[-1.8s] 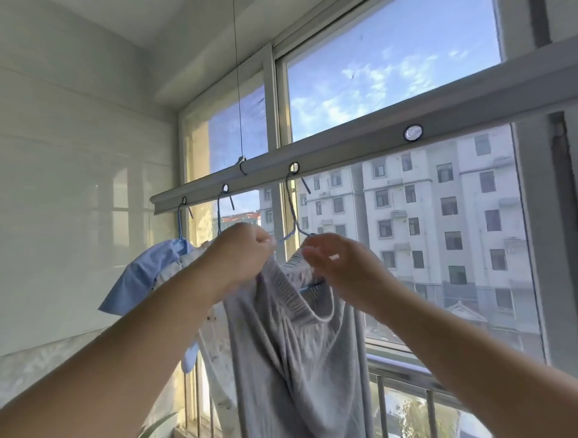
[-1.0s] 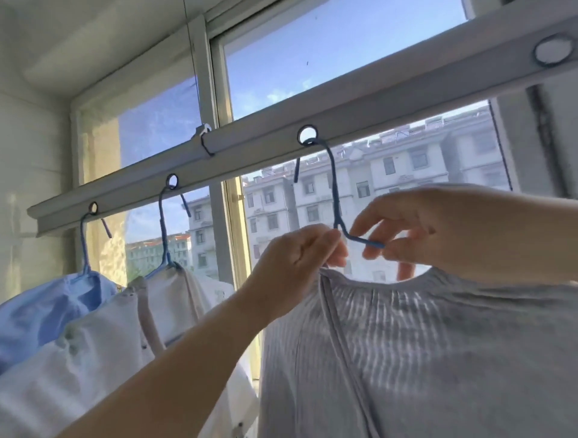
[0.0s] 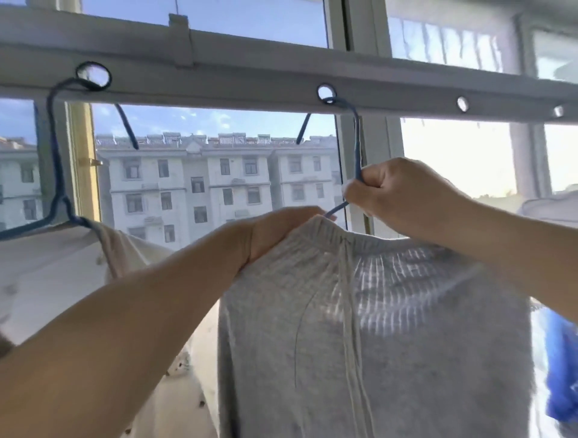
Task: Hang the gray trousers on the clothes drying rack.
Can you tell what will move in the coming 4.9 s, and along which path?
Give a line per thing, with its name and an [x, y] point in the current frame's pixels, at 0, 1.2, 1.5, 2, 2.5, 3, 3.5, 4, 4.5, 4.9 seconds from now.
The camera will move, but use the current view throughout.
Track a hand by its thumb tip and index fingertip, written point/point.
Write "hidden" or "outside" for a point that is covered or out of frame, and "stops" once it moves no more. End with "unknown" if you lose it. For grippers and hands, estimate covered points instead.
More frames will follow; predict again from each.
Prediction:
gray trousers on a hanger: [375, 334] [367, 337] [364, 333] [380, 338] [388, 325] [431, 354] [410, 359] [399, 350] [403, 355] [429, 313]
left hand: [329, 219]/[329, 235] [280, 209]/[229, 224] [266, 172]/[219, 210] [290, 245]/[262, 248] [300, 202]/[260, 210] [337, 230]/[339, 219] [349, 209]/[351, 193] [332, 193]/[336, 163] [325, 178]/[341, 150] [346, 179]/[370, 152]
right hand: [338, 182]/[366, 218] [342, 186]/[354, 218] [339, 184]/[364, 203] [337, 187]/[351, 221] [352, 187]/[371, 211] [352, 179]/[383, 214] [454, 213]/[437, 219] [380, 188]/[364, 193] [383, 168]/[367, 167] [430, 146]/[409, 145]

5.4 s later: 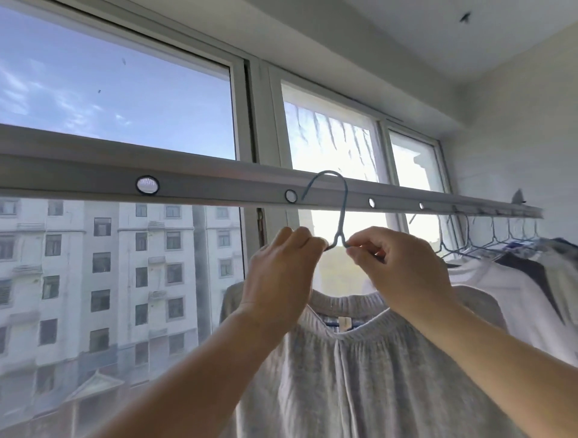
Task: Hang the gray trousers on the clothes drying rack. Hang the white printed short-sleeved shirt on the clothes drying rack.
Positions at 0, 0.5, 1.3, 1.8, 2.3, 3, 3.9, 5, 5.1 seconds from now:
gray trousers on a hanger: [357, 375] [430, 353] [399, 361] [329, 306] stops
left hand: [308, 278]/[321, 256] [356, 266]/[373, 237] [347, 270]/[356, 246] [318, 272]/[328, 248] [102, 288]/[133, 254] outside outside outside outside
right hand: [348, 245]/[343, 244] [413, 236]/[405, 240] [381, 259]/[377, 258] [330, 250]/[326, 240] [125, 285]/[117, 267] outside outside outside outside

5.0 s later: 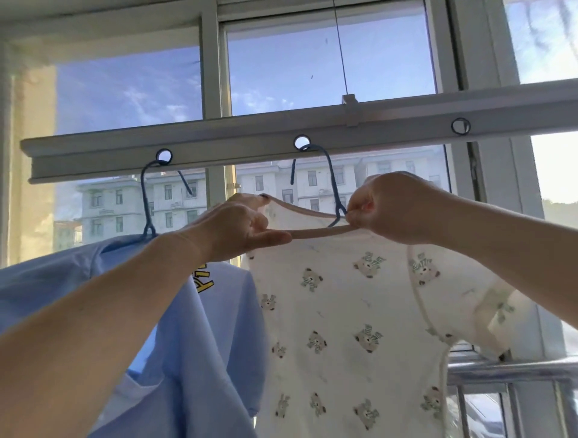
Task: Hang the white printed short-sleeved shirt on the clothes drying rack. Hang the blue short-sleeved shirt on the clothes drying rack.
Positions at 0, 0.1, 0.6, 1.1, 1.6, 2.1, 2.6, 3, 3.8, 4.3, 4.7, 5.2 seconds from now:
white bear-print shirt on a hanger: [352, 325] [360, 327] [404, 342] [412, 340] [414, 338] [396, 339] [420, 343] outside outside outside outside hidden
blue Pikachu shirt on a hanger: [154, 343] [154, 343] [154, 343] [154, 343] [154, 343] [154, 343] [154, 343] [154, 343] [154, 343] [154, 343] [154, 343] [119, 378]
left hand: [291, 237]/[257, 248] [296, 238]/[259, 252] [299, 267]/[303, 254] [309, 254]/[311, 247] [322, 244]/[327, 244] [305, 215]/[309, 206] [352, 200]/[358, 188] [523, 198]/[499, 189] [570, 198]/[535, 195] [525, 208]/[490, 202] [365, 231]/[361, 209] [98, 249]/[83, 248]
right hand: [344, 211]/[347, 223] [346, 207]/[349, 219] [356, 207]/[362, 221] [365, 203]/[368, 216] [379, 219]/[377, 216] [376, 198]/[370, 207] [433, 203]/[414, 200] [575, 194]/[573, 204] outside outside [397, 206]/[397, 194] [174, 246]/[164, 237]

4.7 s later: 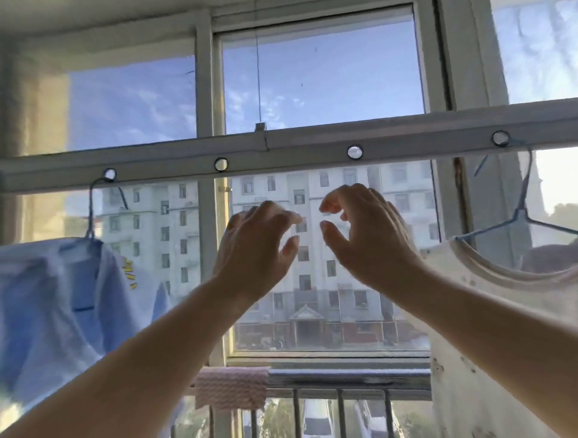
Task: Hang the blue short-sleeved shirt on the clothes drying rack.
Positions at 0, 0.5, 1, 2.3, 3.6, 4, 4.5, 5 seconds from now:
blue Pikachu shirt on a hanger: [77, 312] [51, 361] [130, 334] [168, 329] [176, 327] [176, 327] [189, 327] [185, 339]
left hand: [298, 238]/[298, 219] [59, 250]/[47, 248] [83, 235]/[105, 232] [166, 245]/[183, 257] [116, 263]/[112, 272] [116, 282]/[113, 260] [126, 263]/[143, 251] [144, 279]/[153, 249]
right hand: [321, 218]/[323, 206] [123, 249]/[117, 241] [135, 249]/[143, 245] [159, 216]/[165, 226] [191, 212]/[181, 213] [184, 215]/[175, 218] [190, 217]/[188, 222] [196, 243]/[215, 242]

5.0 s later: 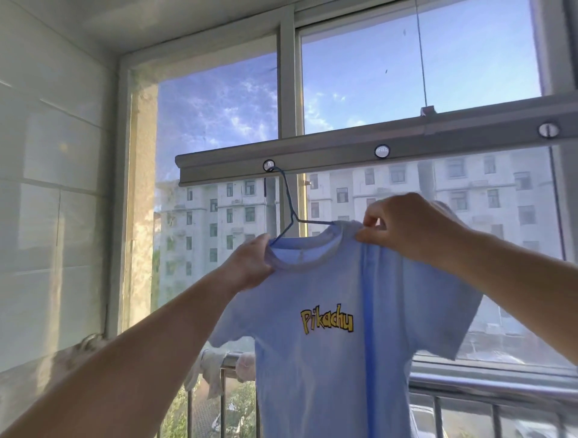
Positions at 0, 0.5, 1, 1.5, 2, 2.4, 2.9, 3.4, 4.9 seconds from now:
blue Pikachu shirt on a hanger: [339, 325] [341, 320] [321, 320] outside outside outside [536, 395] outside outside
left hand: [273, 265]/[275, 237] [267, 259]/[273, 235] [252, 225]/[256, 210] [334, 344]/[341, 346] [326, 358]/[338, 366] [361, 345]/[376, 341] [419, 286]/[426, 270] [486, 234]/[484, 184] [473, 261]/[472, 214]
right hand: [347, 228]/[363, 228] [348, 221]/[337, 224] [356, 206]/[353, 214] [391, 321]/[398, 334] [452, 360]/[457, 373] [454, 319]/[451, 323] [519, 251]/[517, 255] outside/[577, 178] outside

